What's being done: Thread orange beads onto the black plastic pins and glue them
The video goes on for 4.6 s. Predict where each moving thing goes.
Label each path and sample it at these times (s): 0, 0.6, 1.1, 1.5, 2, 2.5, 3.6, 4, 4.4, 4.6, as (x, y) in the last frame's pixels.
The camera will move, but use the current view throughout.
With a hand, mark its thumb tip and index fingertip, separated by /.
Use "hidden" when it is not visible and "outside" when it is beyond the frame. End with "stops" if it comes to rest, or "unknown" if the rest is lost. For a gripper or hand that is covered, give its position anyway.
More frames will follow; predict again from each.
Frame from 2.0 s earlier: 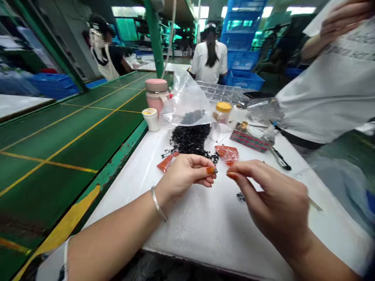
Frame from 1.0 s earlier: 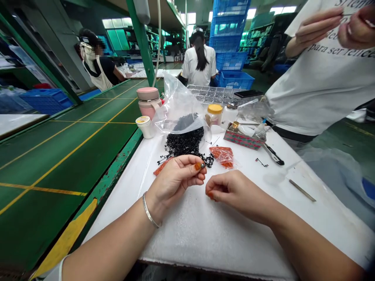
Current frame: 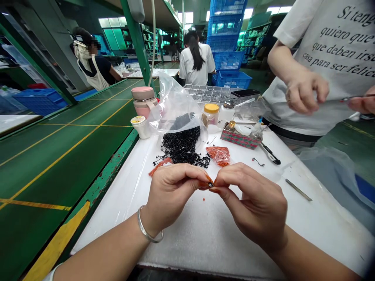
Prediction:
black plastic pin: (210, 185) (209, 182) (212, 186) (212, 184) (212, 177) (209, 168) (208, 173) (206, 168) stops
left hand: (207, 179)/(211, 185) (208, 177)/(208, 182) (210, 180)/(212, 186) (209, 180)/(212, 184) (211, 179)/(211, 178) (209, 178)/(207, 165) (209, 174)/(209, 167) (206, 170)/(205, 168) (203, 166)/(205, 161) (201, 164)/(202, 158)
right hand: (216, 185)/(217, 192) (222, 184)/(218, 187) (221, 186)/(215, 189) (223, 183)/(220, 187) (217, 179)/(213, 178) (219, 164)/(217, 165) (212, 165)/(210, 166) (214, 166)/(214, 162) stops

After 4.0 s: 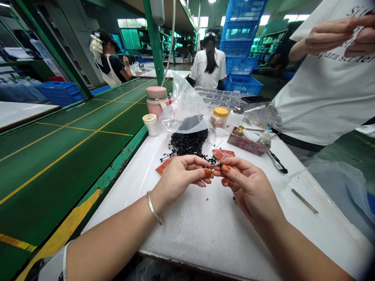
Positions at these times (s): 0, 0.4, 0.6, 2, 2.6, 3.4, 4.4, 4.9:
black plastic pin: (213, 168) (215, 165) (215, 166) (215, 168) (213, 171) (203, 166) (208, 170) (208, 170)
left hand: (214, 169)/(212, 168) (212, 166)/(213, 161) (209, 164)/(211, 159) (215, 175)/(211, 164) (214, 172)/(215, 168) (203, 169)/(206, 168) (204, 171)/(208, 173) (205, 171)/(208, 173)
right hand: (221, 167)/(221, 163) (222, 169)/(222, 164) (222, 168)/(221, 164) (220, 173)/(223, 168) (213, 175)/(215, 172) (211, 199)/(208, 203) (219, 183)/(216, 183) (216, 180)/(214, 177)

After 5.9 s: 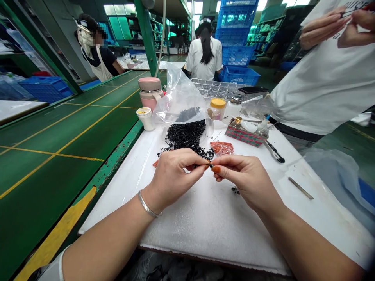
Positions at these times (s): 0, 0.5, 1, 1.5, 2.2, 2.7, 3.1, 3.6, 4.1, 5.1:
left hand: (206, 165)/(210, 167) (208, 165)/(211, 166) (210, 165)/(211, 165) (212, 168)/(214, 175) (209, 169)/(218, 167) (207, 164)/(210, 157) (206, 165)/(210, 156) (207, 160)/(209, 155) (207, 158)/(211, 155) (205, 154)/(207, 153)
right hand: (211, 170)/(209, 165) (212, 167)/(209, 164) (213, 166)/(210, 167) (218, 166)/(213, 166) (218, 164)/(214, 163) (219, 162)/(215, 162) (220, 162)/(216, 162) (214, 163)/(212, 164) (213, 164)/(211, 164) (218, 159)/(216, 160)

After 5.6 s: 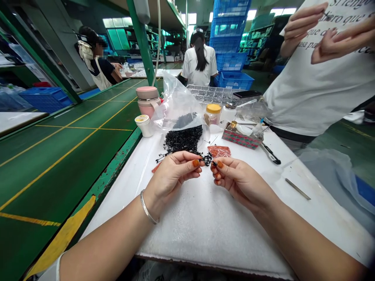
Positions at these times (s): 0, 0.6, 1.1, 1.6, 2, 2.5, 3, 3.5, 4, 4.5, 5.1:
left hand: (203, 162)/(200, 159) (204, 163)/(200, 160) (205, 164)/(202, 163) (205, 164)/(201, 162) (204, 164)/(202, 158) (209, 167)/(203, 159) (208, 168)/(207, 162) (208, 170)/(210, 167) (207, 167)/(208, 167) (205, 163)/(204, 164) (205, 164)/(204, 164)
right hand: (214, 162)/(212, 166) (216, 162)/(215, 169) (217, 161)/(216, 169) (217, 161)/(217, 170) (217, 160)/(218, 170) (217, 160)/(218, 169) (215, 163)/(215, 171) (211, 165)/(212, 174) (214, 164)/(209, 163) (212, 168)/(207, 164) (213, 171)/(212, 166)

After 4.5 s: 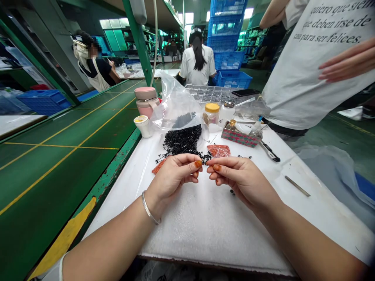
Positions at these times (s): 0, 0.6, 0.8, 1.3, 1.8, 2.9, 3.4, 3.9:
black plastic pin: (204, 164) (205, 166) (204, 166) (206, 166) (205, 166) (209, 171) (209, 171) (204, 167)
left hand: (204, 162)/(204, 164) (205, 163)/(203, 164) (204, 163)/(203, 163) (205, 165)/(202, 163) (205, 164)/(203, 163) (209, 171)/(209, 171) (210, 172)/(210, 173) (207, 169)/(205, 170)
right hand: (212, 167)/(207, 163) (213, 170)/(212, 165) (213, 171)/(210, 164) (215, 167)/(213, 163) (213, 167)/(211, 165) (215, 169)/(215, 172) (215, 169)/(214, 171) (212, 189)/(208, 196)

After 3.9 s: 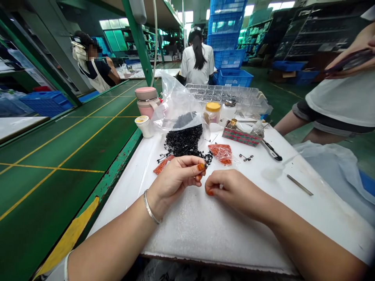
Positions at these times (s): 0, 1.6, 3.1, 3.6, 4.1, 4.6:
black plastic pin: (205, 166) (211, 167) (214, 174) (215, 174) stops
small white glue bottle: (272, 173) hidden (237, 172) (239, 174) stops
left hand: (208, 168)/(207, 169) (211, 168)/(210, 169) (210, 175)/(214, 178) (212, 175)/(213, 179) (212, 178)/(214, 181) (215, 177)/(215, 180)

